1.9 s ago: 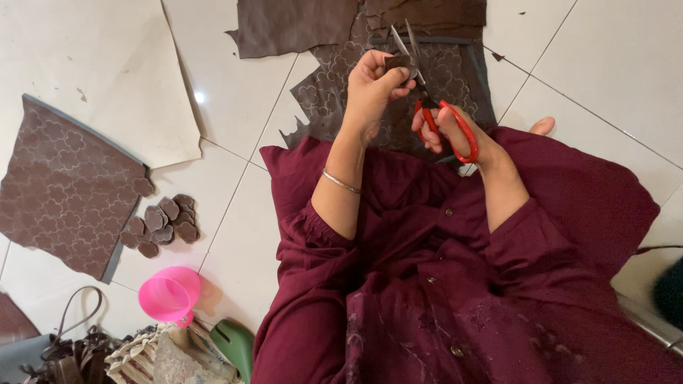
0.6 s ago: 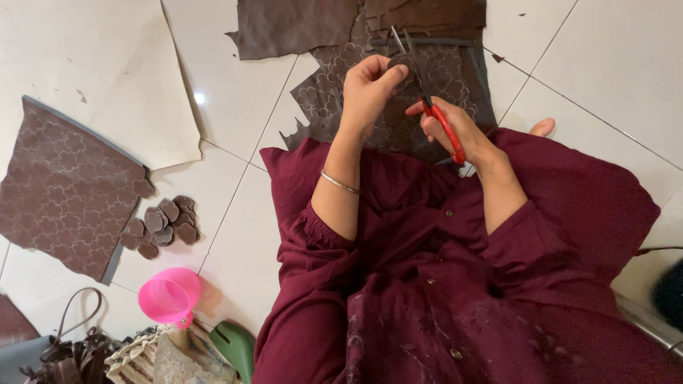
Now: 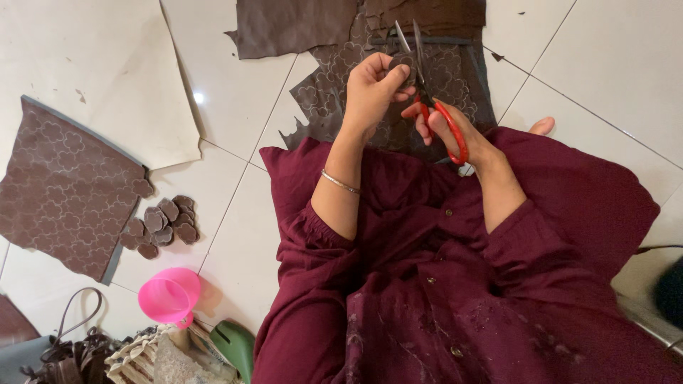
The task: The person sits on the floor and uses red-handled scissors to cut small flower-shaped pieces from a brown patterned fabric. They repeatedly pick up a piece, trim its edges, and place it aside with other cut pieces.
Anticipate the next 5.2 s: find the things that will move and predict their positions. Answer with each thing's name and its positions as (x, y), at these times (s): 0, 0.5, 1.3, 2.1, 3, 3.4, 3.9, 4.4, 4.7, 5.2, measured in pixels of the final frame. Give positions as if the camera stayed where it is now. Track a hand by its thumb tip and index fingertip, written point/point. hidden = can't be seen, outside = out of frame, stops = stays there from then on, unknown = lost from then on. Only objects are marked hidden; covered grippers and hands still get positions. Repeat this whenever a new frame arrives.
red-handled scissors: (425, 96) (424, 97) (427, 101) (433, 112) (430, 113) (431, 112) (485, 61) (532, 49) (540, 33) (519, 30)
small brown flower-shaped fabric piece: (402, 66) (403, 67) (399, 71) (389, 80) (390, 82) (390, 82) (280, 45) hidden hidden hidden
left hand: (403, 65)/(402, 69) (409, 66)/(406, 69) (408, 69)/(405, 74) (397, 84)/(393, 85) (397, 84)/(392, 86) (397, 86)/(392, 86) (283, 46)/(282, 31) (150, 188)/(120, 195) (276, 54)/(260, 27) (399, 67)/(400, 37)
right hand: (433, 109)/(409, 119) (432, 111)/(407, 120) (445, 116)/(425, 130) (454, 122)/(442, 144) (450, 116)/(432, 144) (456, 117)/(441, 148) (499, 66)/(448, 86) (531, 47)/(484, 65) (513, 48)/(498, 58) (490, 48)/(484, 52)

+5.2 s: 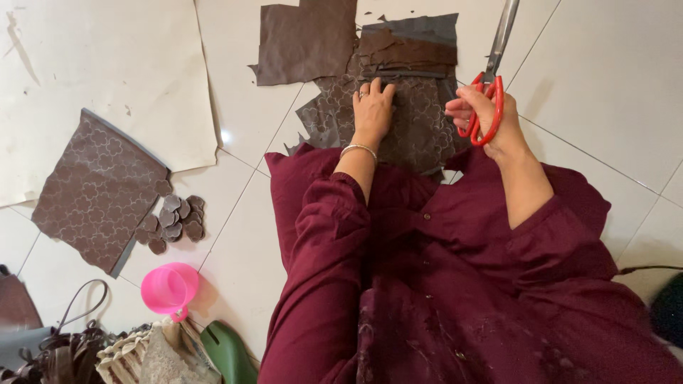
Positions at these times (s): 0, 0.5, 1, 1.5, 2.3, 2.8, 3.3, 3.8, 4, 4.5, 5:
red-handled scissors: (490, 76) (453, 92) (454, 97) (438, 105) (414, 127) (415, 126) (417, 130) (413, 130) (413, 129) (413, 130) (424, 118)
small brown flower-shaped fabric piece: hidden (412, 115) (391, 117) (401, 118) (383, 110) (384, 109) (384, 111) (387, 113) (387, 112) (387, 113) (395, 112)
left hand: (395, 107)/(395, 83) (421, 125)/(416, 103) (395, 119)/(394, 100) (405, 118)/(404, 115) (392, 106)/(391, 110) (393, 108)/(393, 110) (392, 110)/(390, 113) (396, 113)/(393, 117) (395, 111)/(394, 115) (396, 111)/(395, 115) (391, 110)/(394, 109)
right hand: (466, 89)/(463, 93) (427, 117)/(430, 113) (431, 116)/(440, 107) (418, 124)/(423, 117) (407, 141)/(405, 143) (412, 140)/(412, 149) (417, 142)/(424, 157) (415, 140)/(415, 158) (410, 142)/(415, 158) (413, 138)/(419, 160) (412, 133)/(414, 135)

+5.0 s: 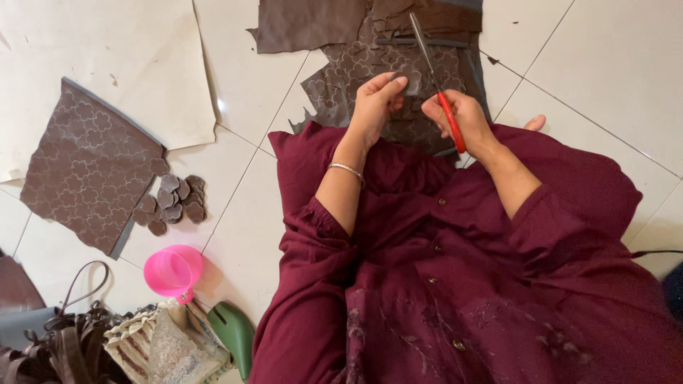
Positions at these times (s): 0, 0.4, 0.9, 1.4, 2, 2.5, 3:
red-handled scissors: (439, 90) (449, 79) (429, 98) stops
small brown flower-shaped fabric piece: (407, 82) (418, 93) (398, 81) (403, 80) stops
left hand: (402, 80)/(406, 78) (419, 100)/(418, 94) (403, 76)/(400, 80) (407, 80)/(407, 79) stops
right hand: (426, 106)/(426, 108) (432, 100)/(436, 103) (422, 113)/(416, 114) (427, 114)/(416, 119) (429, 113)/(417, 123) stops

